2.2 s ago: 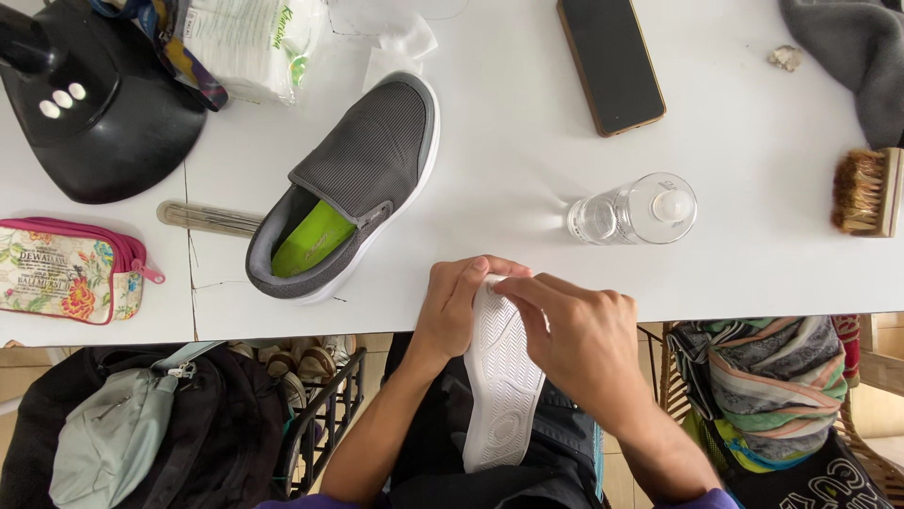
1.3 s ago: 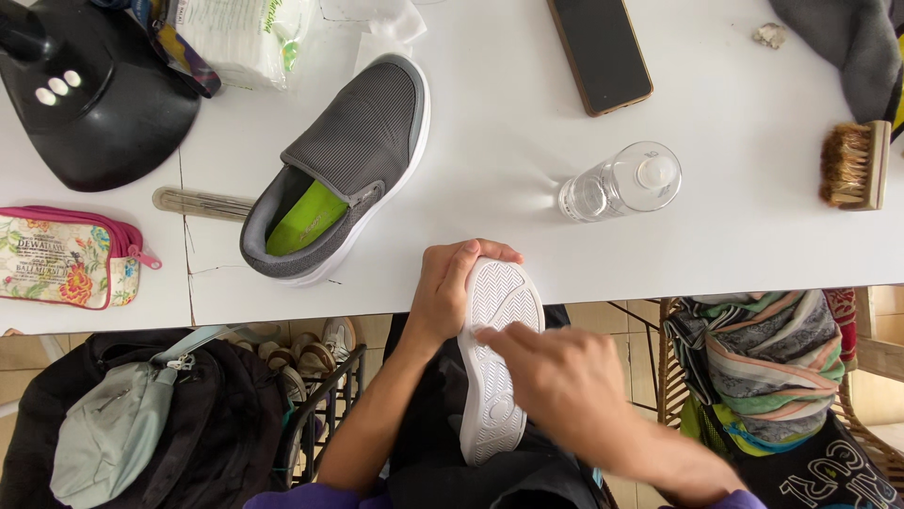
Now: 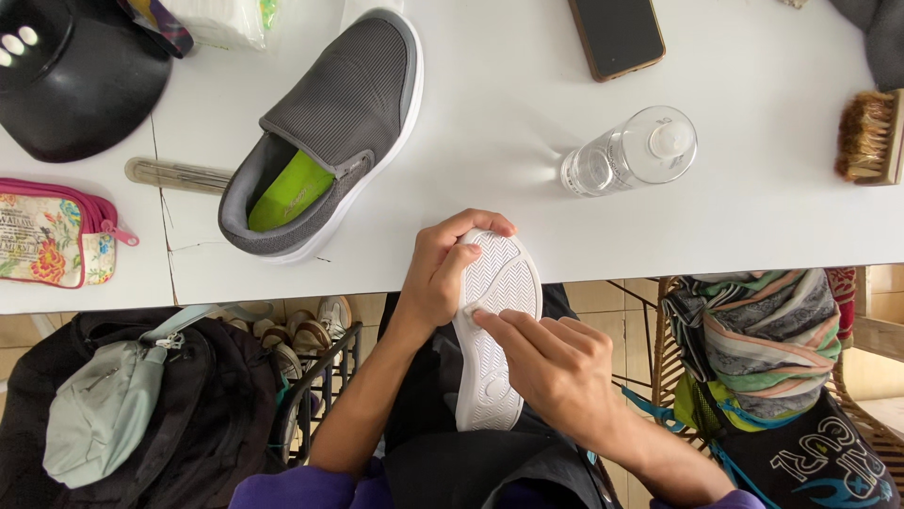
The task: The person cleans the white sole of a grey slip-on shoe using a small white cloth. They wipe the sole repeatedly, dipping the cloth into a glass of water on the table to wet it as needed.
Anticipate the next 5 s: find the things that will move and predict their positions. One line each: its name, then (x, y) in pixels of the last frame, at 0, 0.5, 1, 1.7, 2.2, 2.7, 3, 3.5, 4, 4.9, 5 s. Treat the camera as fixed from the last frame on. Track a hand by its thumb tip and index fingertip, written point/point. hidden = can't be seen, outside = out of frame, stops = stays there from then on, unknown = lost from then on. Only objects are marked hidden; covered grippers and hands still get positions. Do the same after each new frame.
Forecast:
grey slip-on shoe with white sole: (493, 331) (497, 332) (496, 341) (502, 349) (504, 353) (504, 354) (504, 355) (503, 352) (504, 349) stops
small white cloth wad: (472, 311) (477, 336) (503, 337) (517, 346) (538, 352) (543, 353) (542, 356) (539, 357) (542, 337) (549, 295) (543, 284)
left hand: (475, 247)/(510, 238) (478, 249)/(510, 240) (475, 254)/(509, 243) (483, 258)/(517, 248) (484, 262)/(520, 248) (485, 263)/(522, 243) (482, 262)/(519, 244) (479, 260)/(518, 245) (479, 262)/(516, 248) (481, 253)/(516, 242) (480, 253)/(517, 242)
right hand: (509, 314)/(478, 316) (525, 346)/(487, 342) (544, 345)/(515, 344) (558, 371)/(526, 356) (568, 375)/(543, 364) (569, 372)/(548, 362) (569, 375)/(547, 365) (563, 368)/(547, 363) (563, 353)/(545, 340) (584, 313)/(553, 303) (578, 302)/(549, 292)

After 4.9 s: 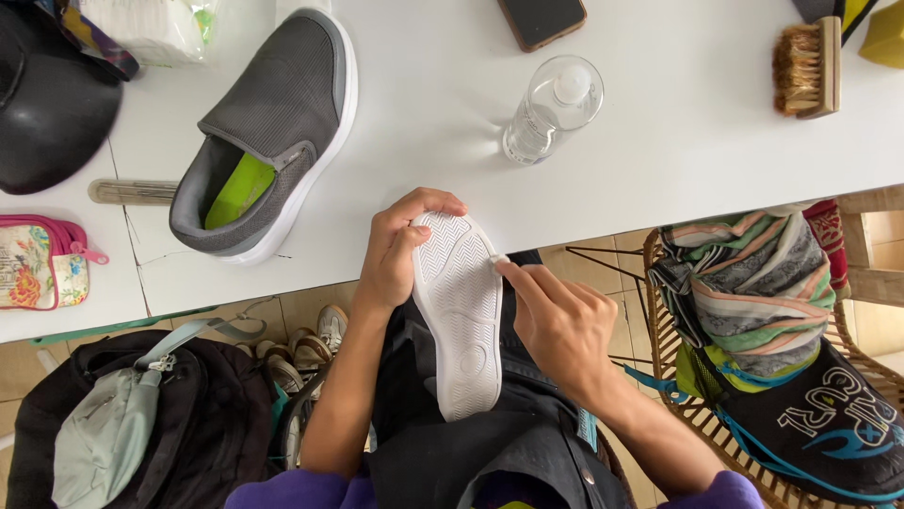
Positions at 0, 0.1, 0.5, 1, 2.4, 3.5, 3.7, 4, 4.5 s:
small white cloth wad: (499, 260) (491, 249) (486, 239) (475, 226) (421, 284) hidden hidden (461, 307) (470, 266)
left hand: (426, 226)/(463, 213) (425, 226)/(464, 213) (425, 224)/(464, 211) (423, 222)/(463, 211) (416, 227)/(451, 215) (415, 227)/(450, 218) (417, 230)/(452, 220) (422, 225)/(445, 209) (466, 282)/(439, 279)
right hand: (534, 273)/(504, 267) (528, 263)/(498, 257) (526, 254)/(497, 250) (507, 234)/(484, 236) (454, 287)/(426, 288) (461, 284)/(418, 274) (479, 297)/(428, 301) (484, 301)/(462, 301) (479, 266)/(476, 262)

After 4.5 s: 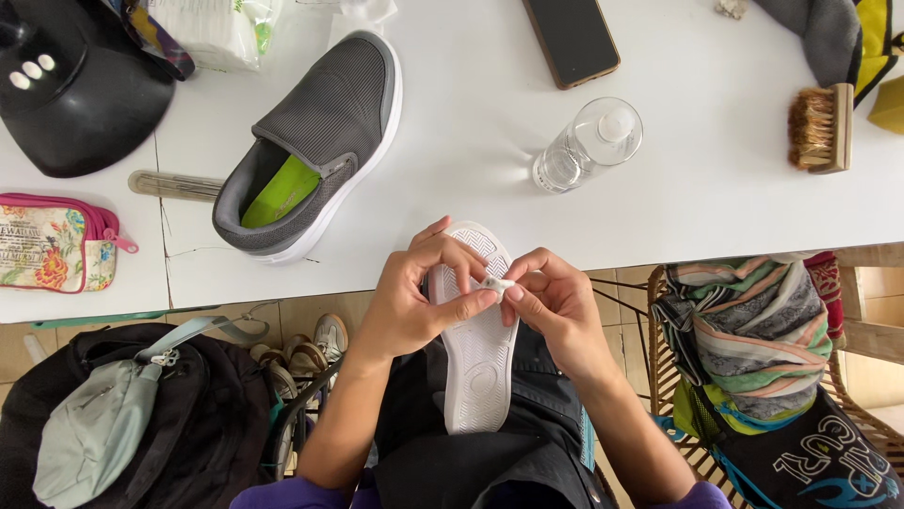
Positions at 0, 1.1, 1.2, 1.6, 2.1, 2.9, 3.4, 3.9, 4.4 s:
grey slip-on shoe with white sole: (476, 328) (476, 326) (476, 327) (478, 328) (475, 328) (475, 322) (455, 282) (462, 279) (476, 279)
small white cloth wad: (499, 286) (487, 264) (489, 269) (488, 265) (480, 271) (501, 291) (469, 257) (459, 256) (440, 271)
left hand: (497, 300)/(471, 295) (484, 274)/(484, 259) (482, 271)/(482, 259) (480, 274)/(484, 261) (485, 286)/(479, 276) (480, 268)/(463, 215) (425, 194)/(447, 160) (431, 212)/(435, 190) (447, 210)/(447, 192)
right hand: (505, 286)/(502, 282) (501, 278)/(494, 274) (512, 277)/(504, 271) (508, 268)/(497, 270) (492, 278)/(478, 270) (504, 295)/(503, 293) (465, 256)/(464, 245) (492, 255)/(459, 256) (490, 270)/(452, 273)

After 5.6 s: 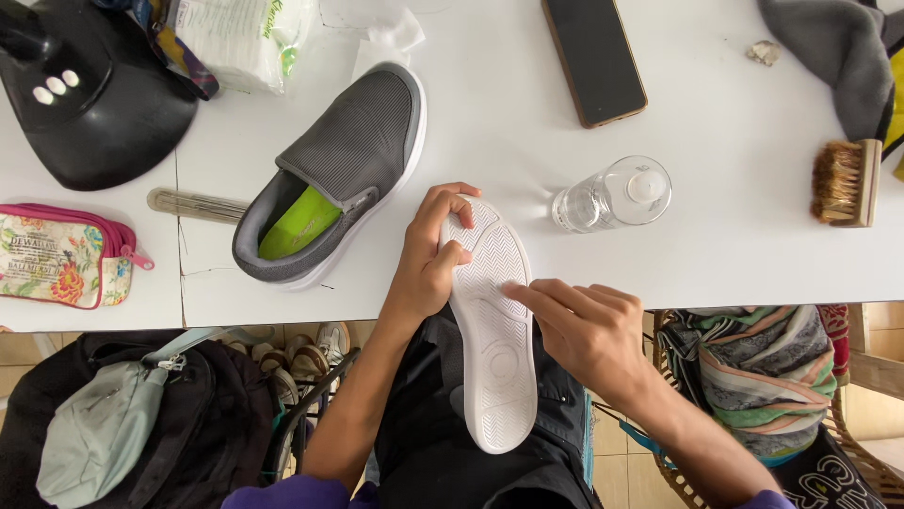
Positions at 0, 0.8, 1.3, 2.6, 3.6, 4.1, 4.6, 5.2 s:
small white cloth wad: (504, 287) (508, 304) (492, 298) (536, 308) (532, 319) (540, 323) (544, 339) (541, 325)
right hand: (543, 295)/(512, 291) (553, 321)/(511, 304) (518, 303)/(497, 306) (570, 313)/(550, 313) (567, 342)/(540, 332) (572, 352)/(549, 342) (575, 355)/(552, 349) (570, 337)/(552, 336)

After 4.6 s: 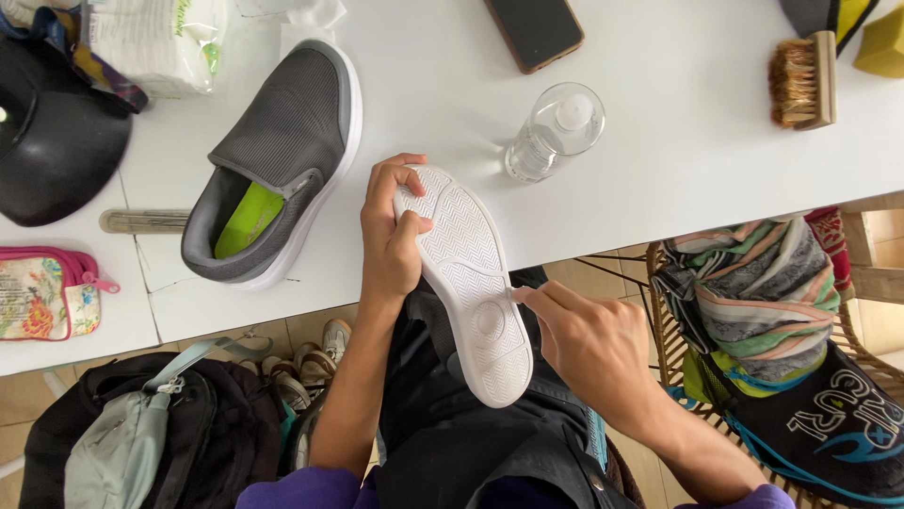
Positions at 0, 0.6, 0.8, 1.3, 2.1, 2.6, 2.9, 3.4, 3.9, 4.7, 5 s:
grey slip-on shoe with white sole: (470, 281) (469, 279) (471, 278) (473, 280) (474, 280) (473, 280) (473, 280) (456, 274) (432, 251) (439, 240) (441, 240)
small white cloth wad: (513, 293) (506, 279) (505, 272) (508, 273) (524, 326) (525, 331) (526, 335) (488, 279) (466, 241) (476, 279) (477, 297)
left hand: (423, 216)/(417, 201) (421, 215)/(414, 201) (422, 214)/(415, 199) (417, 220)/(413, 199) (418, 216)/(410, 199) (418, 217)/(407, 198) (417, 217)/(408, 198) (441, 226)/(410, 225) (471, 390)/(429, 277) (473, 377)/(448, 293) (475, 377)/(450, 293)
right hand: (545, 303)/(522, 301) (536, 285)/(519, 287) (534, 287)/(510, 285) (538, 283)/(514, 279) (550, 326)/(537, 334) (543, 329)/(536, 335) (542, 338)/(539, 347) (494, 285)/(490, 277) (476, 250)/(470, 242) (495, 280)/(487, 282) (505, 302)/(491, 306)

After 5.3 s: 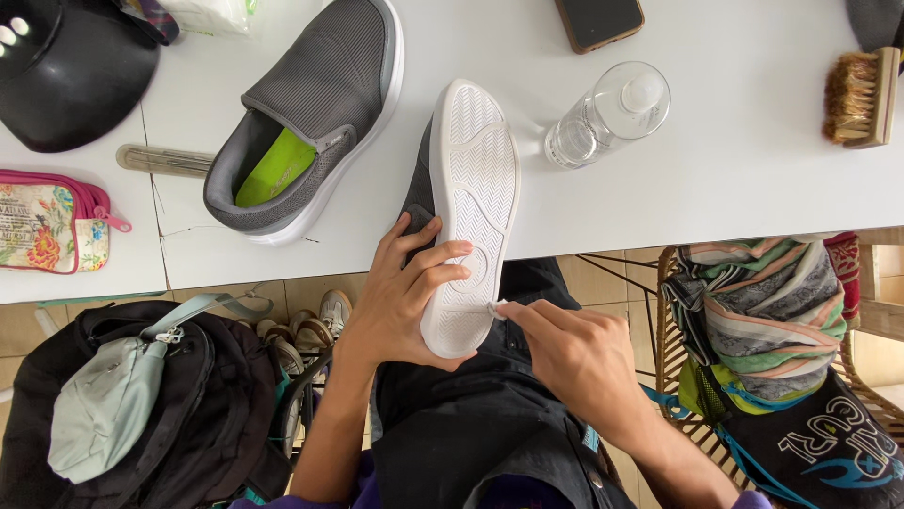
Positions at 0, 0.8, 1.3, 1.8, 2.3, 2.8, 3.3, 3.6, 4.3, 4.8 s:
grey slip-on shoe with white sole: (470, 216) (470, 216) (475, 216) (482, 215) (489, 217) (485, 218) (483, 219) (482, 222) (497, 216) (495, 219)
small white cloth wad: (496, 310) (482, 307) (457, 301) (458, 302) (473, 301) (481, 290) (480, 312) (478, 292) (485, 294) (487, 288)
left hand: (480, 356)/(466, 274) (471, 351)/(464, 273) (473, 352)/(470, 275) (477, 344)/(477, 274) (498, 352)/(491, 275) (506, 351)/(495, 276) (508, 346)/(496, 278) (508, 348)/(494, 277) (480, 371)/(505, 241) (496, 361)/(506, 242)
right hand: (525, 312)/(499, 309) (524, 306)/(490, 310) (502, 313)/(466, 309) (512, 320)/(468, 307) (525, 317)/(484, 309) (517, 312)/(488, 301) (517, 321)/(492, 318) (517, 312)/(491, 300) (537, 308)/(492, 302) (539, 307)/(491, 296)

